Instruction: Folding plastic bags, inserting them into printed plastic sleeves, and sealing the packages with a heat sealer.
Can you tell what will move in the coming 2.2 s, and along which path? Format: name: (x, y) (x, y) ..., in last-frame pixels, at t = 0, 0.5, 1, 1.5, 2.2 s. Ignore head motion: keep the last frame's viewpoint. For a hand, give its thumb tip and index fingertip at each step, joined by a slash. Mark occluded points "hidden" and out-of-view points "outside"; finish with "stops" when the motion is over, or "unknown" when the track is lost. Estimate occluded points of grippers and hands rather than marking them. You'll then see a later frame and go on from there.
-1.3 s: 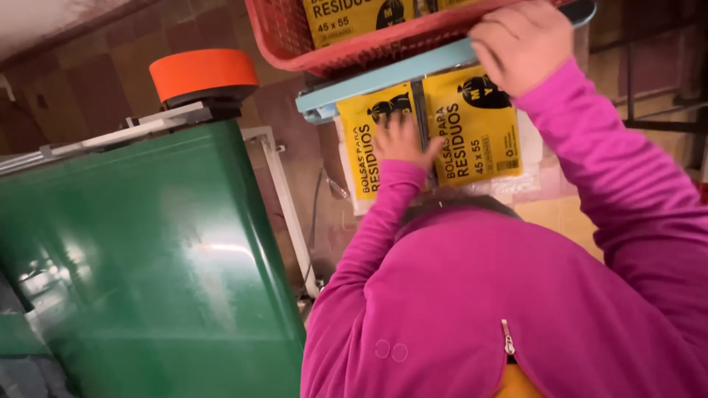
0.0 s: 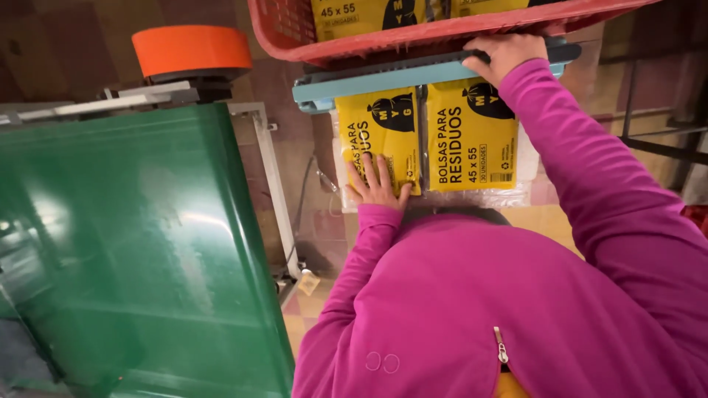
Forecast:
yellow trash bag package: (472, 135) (472, 135) (472, 135) (472, 135) (493, 137)
light blue heat sealer lever: (437, 71) (434, 68) (430, 57) (433, 63) (450, 47)
left hand: (409, 184)/(377, 156) (398, 208)/(379, 185) (387, 158)/(345, 148) (389, 151)/(346, 145) (379, 154)/(375, 141)
right hand: (464, 61)/(472, 44) (467, 58)/(475, 45) (463, 50)/(473, 38) (485, 52)/(482, 50) (503, 138)/(514, 113)

